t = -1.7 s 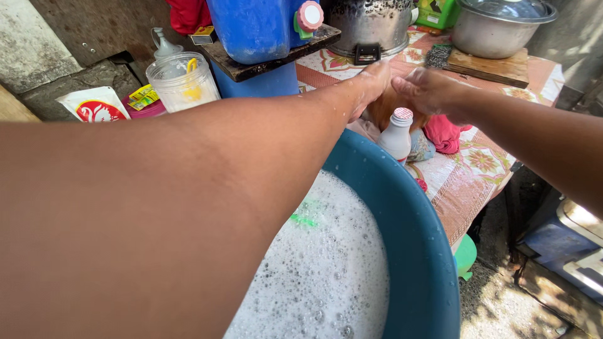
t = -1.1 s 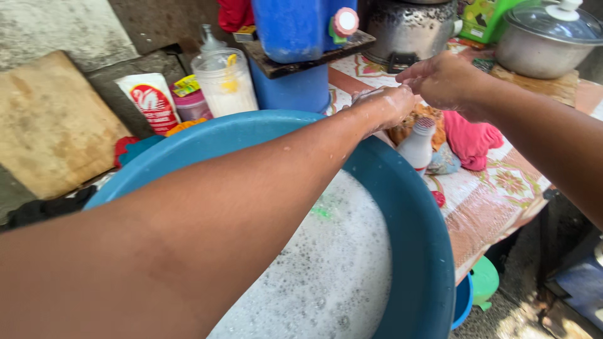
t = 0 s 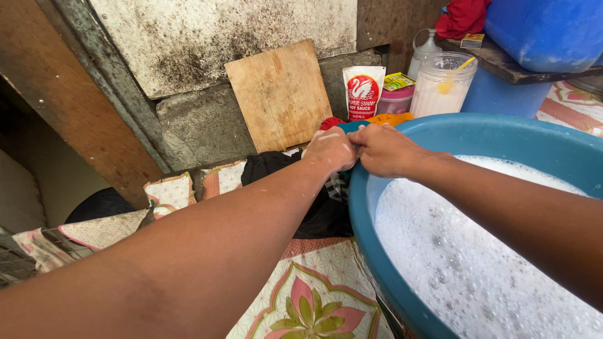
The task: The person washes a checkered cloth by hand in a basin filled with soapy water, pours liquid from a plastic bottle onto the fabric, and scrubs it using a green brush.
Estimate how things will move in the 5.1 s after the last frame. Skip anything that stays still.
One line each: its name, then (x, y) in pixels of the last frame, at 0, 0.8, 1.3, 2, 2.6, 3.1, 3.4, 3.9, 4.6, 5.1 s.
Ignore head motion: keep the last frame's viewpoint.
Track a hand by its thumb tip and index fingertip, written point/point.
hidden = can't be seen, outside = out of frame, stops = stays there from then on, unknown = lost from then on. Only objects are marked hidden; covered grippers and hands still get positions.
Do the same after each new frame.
black and white checkered cloth: (335, 186) (318, 182) (387, 105) (577, 291) outside (579, 293) stops
left hand: (355, 146)/(343, 147) (315, 144)/(303, 151) (434, 73)/(415, 54) (523, 309)/(518, 246) (562, 234)/(526, 237) outside outside outside outside outside
right hand: (357, 149)/(345, 142) (333, 155)/(327, 137) (412, 63)/(388, 75) (551, 259)/(550, 234) (577, 216)/(549, 192) outside outside outside outside outside

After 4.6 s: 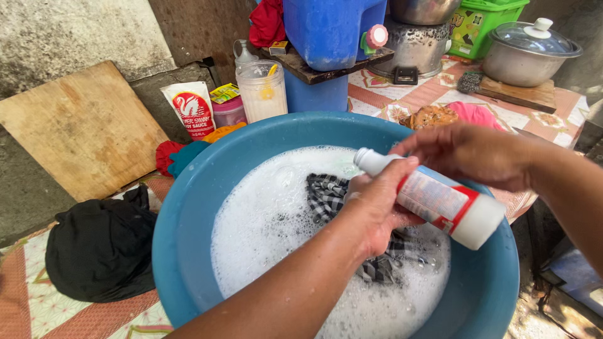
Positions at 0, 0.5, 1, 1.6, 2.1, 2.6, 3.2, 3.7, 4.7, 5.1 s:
black and white checkered cloth: (363, 231) (363, 231) (366, 231) (341, 231) (347, 231) (307, 218) (290, 248) (299, 243) (292, 238) (292, 228)
white plastic bottle with red label: (433, 199) (422, 160) (441, 161) (433, 171) (435, 160) (425, 145) (414, 149) (413, 135) (391, 154) (406, 121)
left hand: (412, 161)/(411, 169) (374, 150)/(398, 176) (324, 239)/(324, 234) (271, 174)/(243, 164) (321, 196)/(321, 201) (354, 245)/(335, 200) (319, 218)/(286, 215) (294, 205)/(282, 186) (287, 223)/(282, 204) (283, 150)/(299, 160)
right hand: (420, 170)/(396, 159) (405, 181)/(405, 144) (431, 152)/(441, 145) (420, 162)/(434, 148) (421, 149)/(432, 143) (406, 139)/(422, 126) (405, 133)/(415, 129) (410, 114)/(415, 117) (377, 144)/(389, 131) (397, 108)/(409, 101)

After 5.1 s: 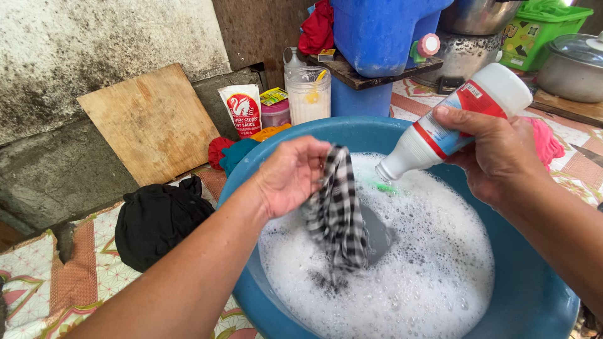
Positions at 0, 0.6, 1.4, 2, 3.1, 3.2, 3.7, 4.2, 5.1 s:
black and white checkered cloth: (337, 215) (336, 187) (336, 224) (337, 222) (347, 207) stops
white plastic bottle with red label: (454, 122) (457, 126) (451, 125) (438, 127) (426, 164) (428, 179) (466, 151) (572, 102) (512, 150)
left hand: (326, 145)/(339, 156) (293, 96)/(333, 139) (336, 223)/(322, 235) (308, 194)/(302, 192) (390, 114)/(386, 113) (408, 127)/(400, 123) (435, 91)/(450, 118) (526, 82)/(520, 110) (500, 115)/(486, 124)
right hand: (444, 109)/(455, 104) (450, 109)/(464, 104) (438, 115)/(453, 106) (422, 119)/(445, 104) (434, 175)/(421, 167) (410, 191)/(412, 176) (446, 157)/(448, 129) (540, 107)/(557, 84) (496, 153)/(517, 126)

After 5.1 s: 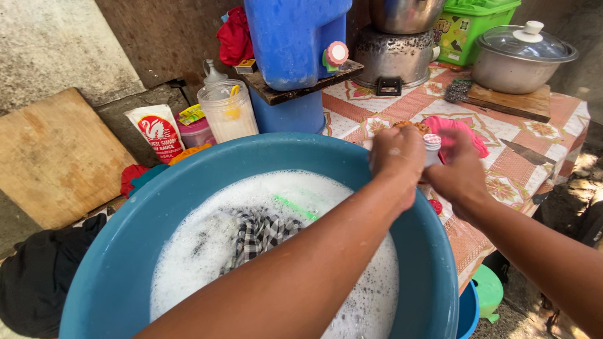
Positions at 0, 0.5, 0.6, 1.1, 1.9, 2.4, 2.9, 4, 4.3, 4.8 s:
black and white checkered cloth: (261, 236) (261, 236) (257, 268) (270, 275) (242, 292) (252, 273) (258, 267) (277, 270) (264, 261) (259, 250)
green scrub brush: (296, 208) (296, 208) (296, 208) (291, 223) (301, 224) (309, 226) (302, 237) (245, 227) (266, 218) (271, 210)
left hand: (411, 127)/(405, 134) (252, 211)/(247, 212) (254, 232)/(247, 227) (280, 226)/(290, 231) (260, 272)/(289, 231) (275, 241)/(284, 201) (265, 222)/(282, 214) (273, 216)/(292, 211) (264, 206)/(278, 199) (258, 197)/(274, 190)
right hand: (419, 164)/(437, 133) (318, 208)/(305, 196) (313, 217)/(301, 202) (305, 214)/(318, 209) (313, 248)/(326, 226) (306, 191)/(312, 179) (313, 219)/(310, 217) (295, 171)/(313, 194) (306, 164)/(321, 186) (307, 154)/(324, 175)

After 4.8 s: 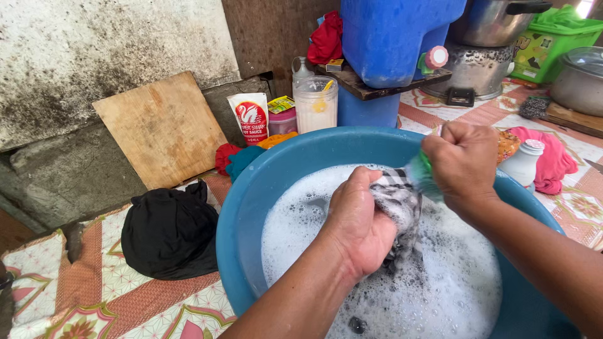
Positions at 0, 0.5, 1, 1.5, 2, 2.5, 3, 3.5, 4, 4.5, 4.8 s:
black and white checkered cloth: (398, 209) (401, 208) (399, 212) (356, 239) (362, 254) (380, 251) (367, 225) (383, 240) (372, 240) (385, 242) (391, 244)
green scrub brush: (424, 173) (431, 172) (430, 177) (445, 243) (342, 206) (359, 191) (455, 245) (468, 214) (424, 189) (411, 183) (385, 185)
left hand: (377, 171)/(391, 166) (374, 168)/(385, 162) (375, 173)/(389, 167) (329, 196)/(342, 195) (332, 187)/(347, 191) (362, 166)/(375, 168) (357, 180)/(358, 181) (362, 212)/(375, 208) (343, 173)/(363, 185) (358, 188)/(375, 194) (366, 186)/(387, 187)
right hand: (428, 138)/(448, 156) (439, 136)/(450, 156) (437, 137)/(452, 160) (417, 193)/(437, 211) (346, 169)/(374, 191) (385, 153)/(406, 175) (413, 221)/(397, 213) (410, 187)/(405, 193) (399, 147)/(413, 161) (411, 146)/(427, 169) (397, 152)/(415, 176)

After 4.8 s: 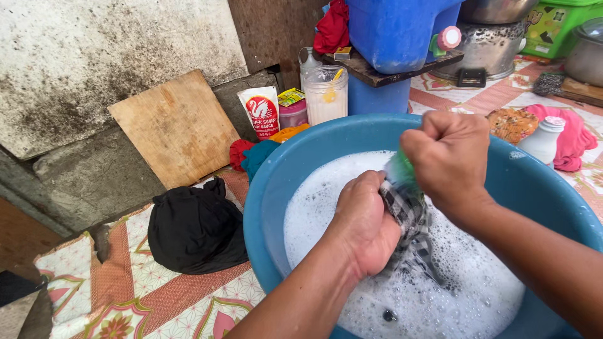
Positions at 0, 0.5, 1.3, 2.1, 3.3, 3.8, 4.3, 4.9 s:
black and white checkered cloth: (410, 226) (403, 222) (395, 228) (378, 227) (401, 238) (394, 237) (399, 236) (398, 240)
green scrub brush: (401, 169) (399, 169) (377, 168) (471, 195) (365, 167) (364, 158) (376, 160) (359, 167)
left hand: (382, 171)/(403, 171) (375, 168)/(392, 165) (368, 167)/(386, 164) (352, 199)/(339, 173) (371, 160)/(386, 155) (364, 162)/(384, 153) (359, 165)/(382, 158) (368, 158)/(377, 152)
right hand: (412, 135)/(432, 158) (406, 137)/(425, 158) (397, 130)/(422, 152) (414, 177)/(422, 187) (391, 122)/(411, 146) (381, 114)/(404, 137) (389, 118)/(417, 140) (371, 130)/(401, 147)

